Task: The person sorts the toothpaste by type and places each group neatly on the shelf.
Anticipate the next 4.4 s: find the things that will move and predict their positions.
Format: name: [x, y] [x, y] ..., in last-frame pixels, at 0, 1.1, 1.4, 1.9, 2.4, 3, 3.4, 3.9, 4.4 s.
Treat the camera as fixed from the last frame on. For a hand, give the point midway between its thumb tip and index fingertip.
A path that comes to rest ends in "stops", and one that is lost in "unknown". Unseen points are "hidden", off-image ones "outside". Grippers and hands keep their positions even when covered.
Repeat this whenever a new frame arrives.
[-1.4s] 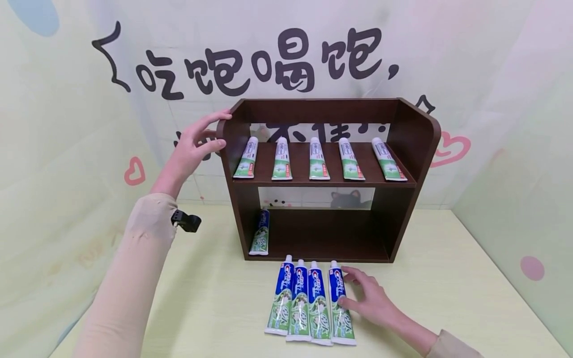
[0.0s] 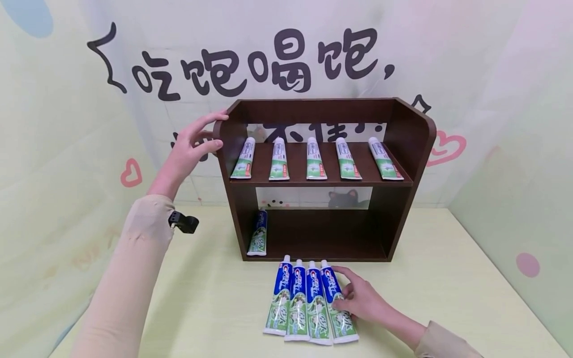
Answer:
blue and green Crest toothpaste tube: [336, 302] [328, 266] [320, 256] [310, 242] [302, 231] [293, 224] [289, 225] [288, 228] [288, 232]
right hand: [321, 285] [317, 251] [312, 241] [302, 228] [295, 218] [287, 212] [280, 212] [276, 218] [277, 224]

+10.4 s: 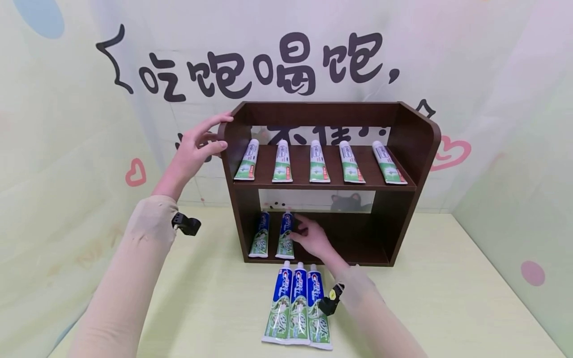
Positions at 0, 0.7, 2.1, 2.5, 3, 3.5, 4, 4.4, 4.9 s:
right hand: [283, 224] [294, 230] [306, 259] [307, 266] [306, 277] [304, 280] stops

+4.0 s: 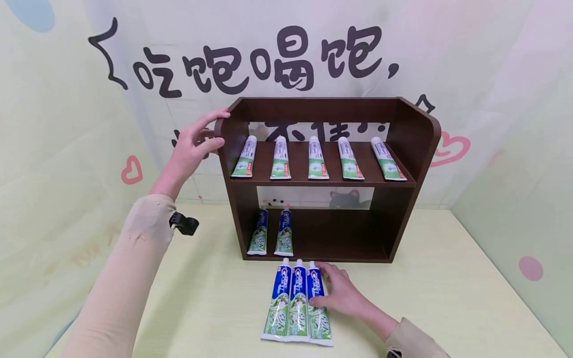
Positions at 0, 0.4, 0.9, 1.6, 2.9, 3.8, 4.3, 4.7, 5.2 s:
blue and green Crest toothpaste tube: [317, 304] [321, 303] [321, 303] [318, 304] [322, 297] [323, 274] [322, 263] [321, 251] [318, 240]
right hand: [302, 280] [304, 281] [303, 282] [301, 282] [306, 273] [309, 253] [311, 242] [309, 231] [307, 221]

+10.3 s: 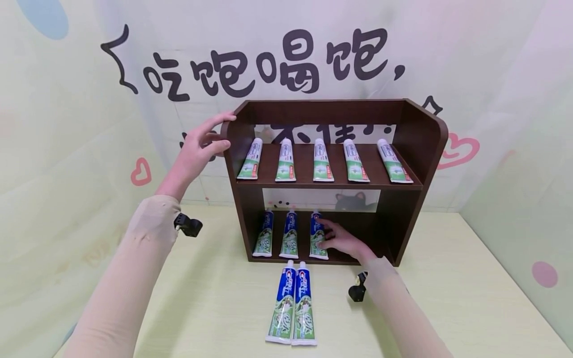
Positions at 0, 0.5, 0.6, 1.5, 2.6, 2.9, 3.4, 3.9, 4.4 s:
right hand: [308, 231] [309, 230] [310, 229] [308, 231] [300, 253] [298, 262] [296, 271] [293, 278] [290, 282]

